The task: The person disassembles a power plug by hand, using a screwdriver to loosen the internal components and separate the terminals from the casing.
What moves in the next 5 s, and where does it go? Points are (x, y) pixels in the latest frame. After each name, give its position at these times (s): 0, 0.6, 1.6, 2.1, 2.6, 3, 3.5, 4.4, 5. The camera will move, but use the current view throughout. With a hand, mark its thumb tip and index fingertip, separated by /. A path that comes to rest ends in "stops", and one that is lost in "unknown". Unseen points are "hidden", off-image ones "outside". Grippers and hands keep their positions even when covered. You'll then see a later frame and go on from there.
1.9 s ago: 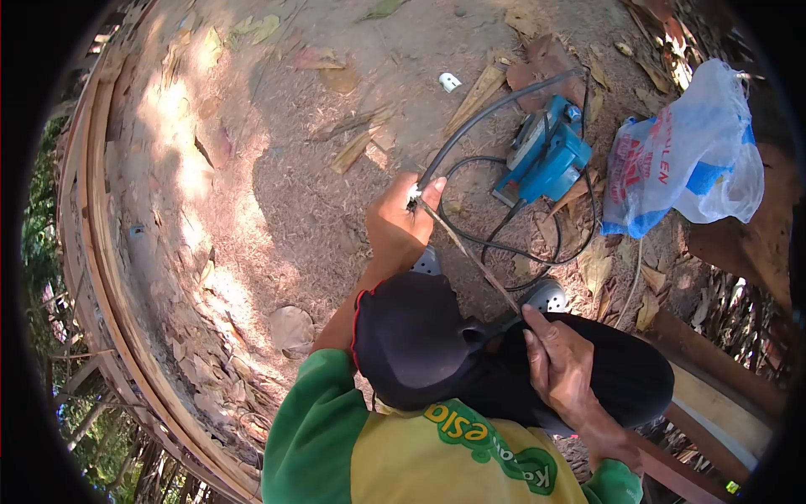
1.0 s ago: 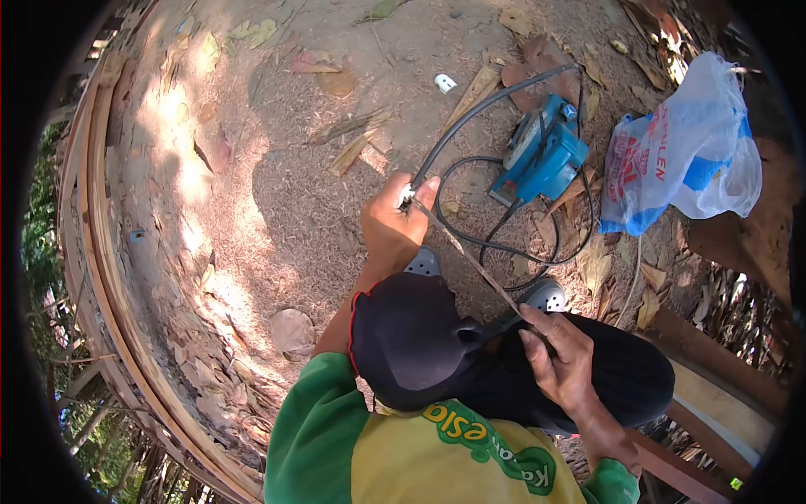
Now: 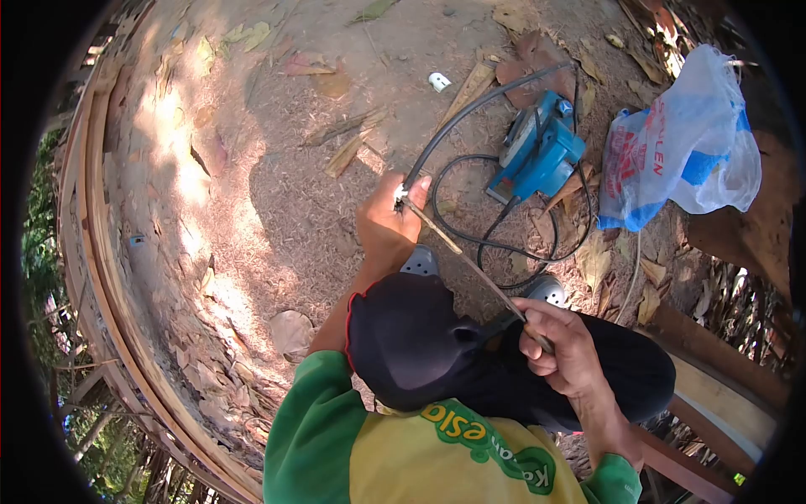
long screwdriver: (477, 271) (475, 267) (476, 268) (480, 269) (473, 270) (478, 269) (479, 266) (494, 265) (494, 262)
left hand: (427, 183)/(412, 187) (428, 180)/(411, 187) (428, 183)/(413, 191) (431, 184)/(415, 189) (430, 183)/(415, 187) (436, 187)/(421, 188) (437, 188)/(420, 187) (438, 196)/(423, 194) (439, 196)/(424, 193)
right hand: (533, 322)/(514, 306) (523, 335)/(520, 304) (527, 339)/(520, 305) (526, 332)/(522, 301) (517, 330)/(509, 313) (528, 329)/(518, 299) (527, 323)/(517, 308) (545, 332)/(540, 300) (544, 328)/(542, 297)

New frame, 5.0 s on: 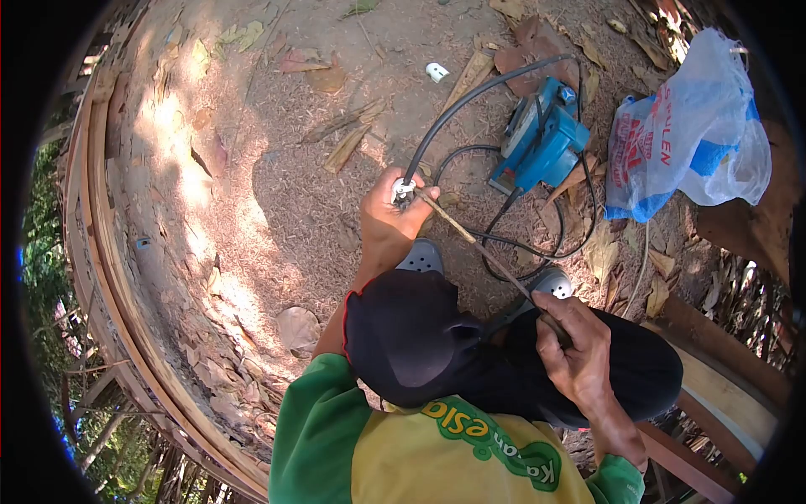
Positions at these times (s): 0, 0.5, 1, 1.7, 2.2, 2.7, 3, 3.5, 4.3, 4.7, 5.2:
white power plug body on black cord: (403, 192) (406, 192) (407, 199) (403, 200) (401, 192) (397, 193) (398, 193) (389, 189) (360, 145) (377, 134) (475, 161)
long screwdriver: (492, 260) (495, 259) (493, 263) (489, 261) (486, 254) (485, 256) (484, 257) (477, 259) (438, 50) (447, 80) (565, 113)
white plug cover: (436, 72) (436, 72) (436, 72) (436, 72) (436, 72) (436, 72) (436, 72) (436, 72) (421, 59) (418, 86) (495, 141)
left hand: (435, 191)/(420, 188) (437, 190)/(420, 188) (436, 197)/(419, 193) (434, 197)/(418, 195) (431, 188)/(417, 189) (432, 187)/(414, 188) (433, 189)/(415, 190) (423, 183)/(406, 181) (344, 129)/(378, 129) (358, 124)/(390, 114) (460, 161)/(478, 145)
right hand: (545, 328)/(542, 295) (550, 327)/(546, 294) (546, 327)/(542, 299) (546, 311)/(532, 300) (537, 315)/(533, 290) (540, 318)/(536, 294) (541, 312)/(528, 301) (534, 301)/(510, 294) (434, 79)/(452, 74) (430, 102)/(447, 107) (507, 173)/(517, 165)

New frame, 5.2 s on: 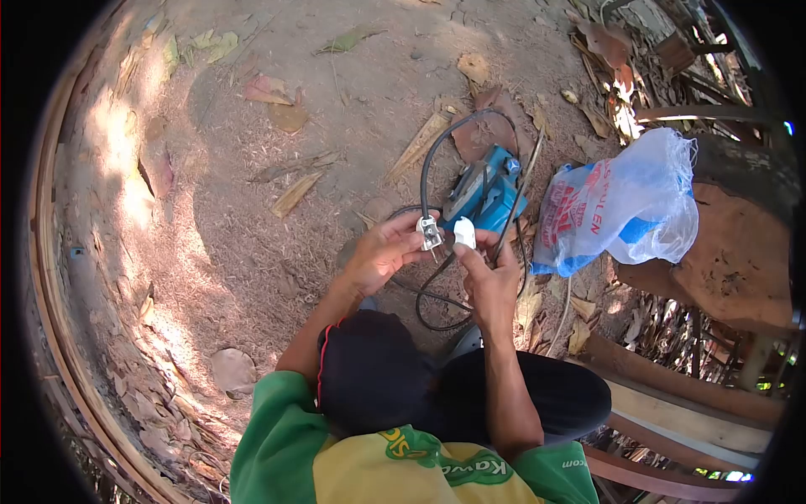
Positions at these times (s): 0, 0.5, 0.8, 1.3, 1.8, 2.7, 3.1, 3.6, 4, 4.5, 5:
white power plug body on black cord: (429, 233) (435, 246) (429, 238) (432, 251) (392, 244) (435, 262) (434, 273) (427, 270) (426, 272) (442, 273) (465, 267)
long screwdriver: (518, 199) (503, 203) (515, 201) (503, 226) (438, 229) (498, 251) (475, 244) (458, 230) (456, 231) (499, 261) (512, 244)
white plug cover: (465, 233) (463, 260) (482, 256) (484, 277) (428, 264) (505, 320) (492, 327) (494, 325) (496, 324) (510, 330) (530, 318)
left hand: (419, 234)/(432, 216) (431, 250)/(440, 228) (416, 239)/(434, 221) (421, 253)/(434, 229) (384, 243)/(398, 223) (426, 267)/(436, 238) (426, 281)/(435, 251) (418, 278)/(430, 244) (415, 276)/(425, 243) (433, 280)/(445, 249) (452, 274)/(458, 242)
right hand: (460, 249)/(468, 240) (457, 258)/(459, 248) (468, 254)/(469, 245) (464, 274)/(461, 259) (412, 265)/(423, 255) (476, 286)/(464, 289) (454, 291)/(447, 293) (447, 288)/(451, 301) (448, 291)/(449, 301) (473, 297)/(466, 309) (465, 291)/(478, 259)

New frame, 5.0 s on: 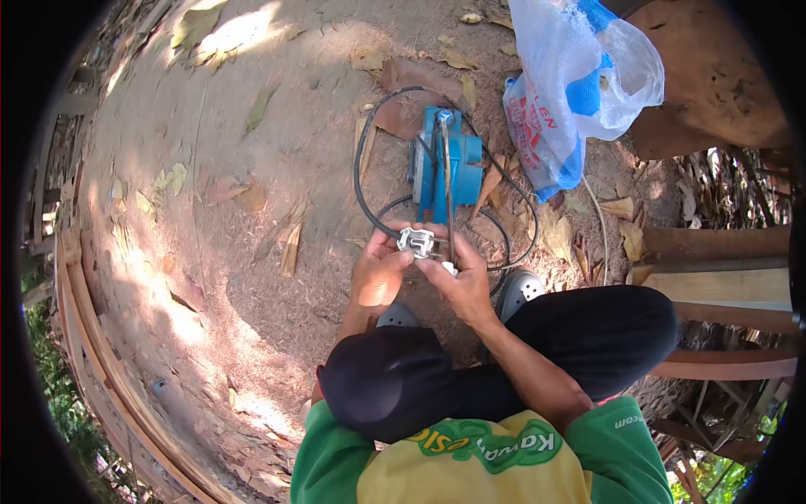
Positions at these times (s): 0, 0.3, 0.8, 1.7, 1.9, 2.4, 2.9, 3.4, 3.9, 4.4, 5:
white power plug body on black cord: (417, 242) (431, 236) (452, 253) (461, 241) (463, 242) (437, 240) (405, 257) (384, 252) (378, 254) (369, 262) (365, 275)
long screwdriver: (448, 195) (467, 180) (478, 190) (508, 172) (502, 173) (470, 184) (401, 228) (470, 209) (460, 211) (399, 208) (358, 223)
white plug cover: (448, 268) (461, 259) (480, 273) (487, 259) (486, 257) (461, 256) (428, 269) (459, 275) (440, 265) (393, 253) (365, 267)
left hand: (407, 255)/(404, 223) (419, 246)/(422, 219) (437, 273)/(440, 238) (438, 251)/(437, 232) (440, 253)/(441, 233) (382, 242)/(394, 241) (378, 244)/(409, 244) (364, 247)/(393, 240) (370, 256)/(388, 242) (362, 260)/(376, 243) (352, 272)/(368, 256)
right hand: (420, 265)/(427, 227) (429, 259)/(437, 222) (449, 275)/(451, 233) (447, 264)/(459, 217) (448, 265)/(458, 217) (426, 264)/(440, 216) (395, 283)/(407, 229) (449, 269)/(453, 255) (436, 260)/(439, 243) (395, 255)/(391, 233) (367, 270)/(367, 251)

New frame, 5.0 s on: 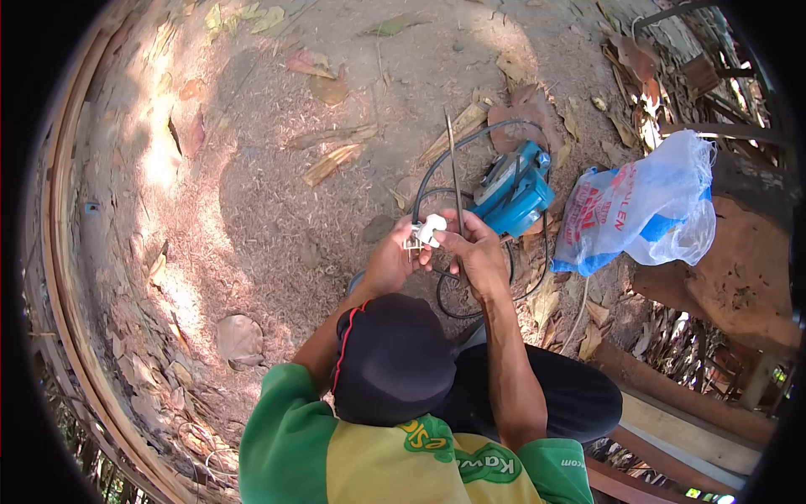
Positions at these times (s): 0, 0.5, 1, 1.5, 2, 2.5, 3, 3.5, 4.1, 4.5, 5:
white power plug body on black cord: (416, 236) (422, 237) (424, 232) (410, 231) (404, 234) (407, 235) (414, 238) (411, 237) (399, 230) (399, 230) (393, 226)
long screwdriver: (457, 189) (426, 190) (440, 187) (470, 205) (482, 285) (479, 285) (495, 288) (483, 282) (472, 300) (473, 301) (470, 292)
white plug cover: (433, 229) (427, 229) (427, 225) (412, 226) (405, 231) (409, 232) (416, 235) (415, 237) (402, 231) (403, 230) (397, 226)
left hand: (408, 225)/(428, 221) (408, 216)/(435, 220) (396, 207)/(435, 203) (426, 235)/(426, 213) (420, 242)/(421, 238) (423, 244)/(421, 239) (432, 245)/(427, 242) (429, 241)/(415, 231) (425, 232)/(411, 219) (425, 234)/(412, 224) (420, 232)/(404, 220)
right hand: (439, 234)/(440, 217) (431, 241)/(430, 222) (431, 238)/(436, 217) (463, 253)/(464, 230) (522, 333)/(526, 310) (518, 335)/(518, 308) (531, 337)/(527, 304) (531, 322)/(539, 312) (510, 343)/(522, 339) (505, 339)/(517, 340) (512, 333)/(522, 330)

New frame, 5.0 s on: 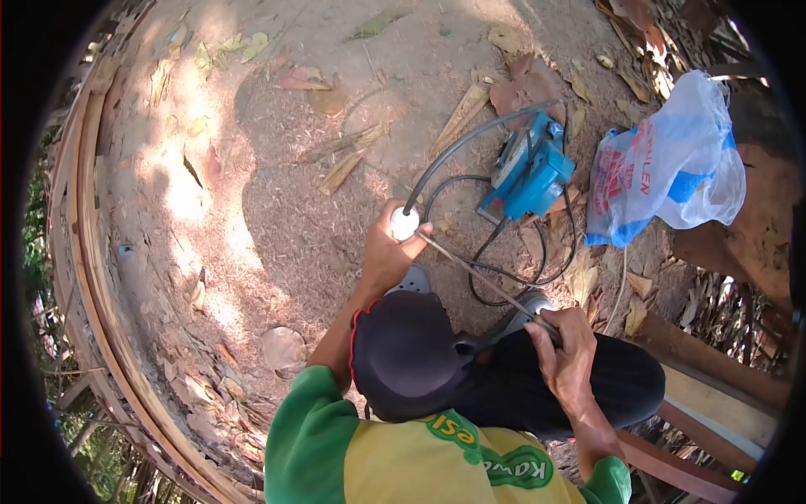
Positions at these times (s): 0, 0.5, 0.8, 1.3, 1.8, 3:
right hand: (535, 321)/(545, 317) (524, 324)/(528, 331) (521, 329)/(534, 320) (525, 342)/(520, 347) (516, 341)/(519, 335) (522, 338)/(525, 315)

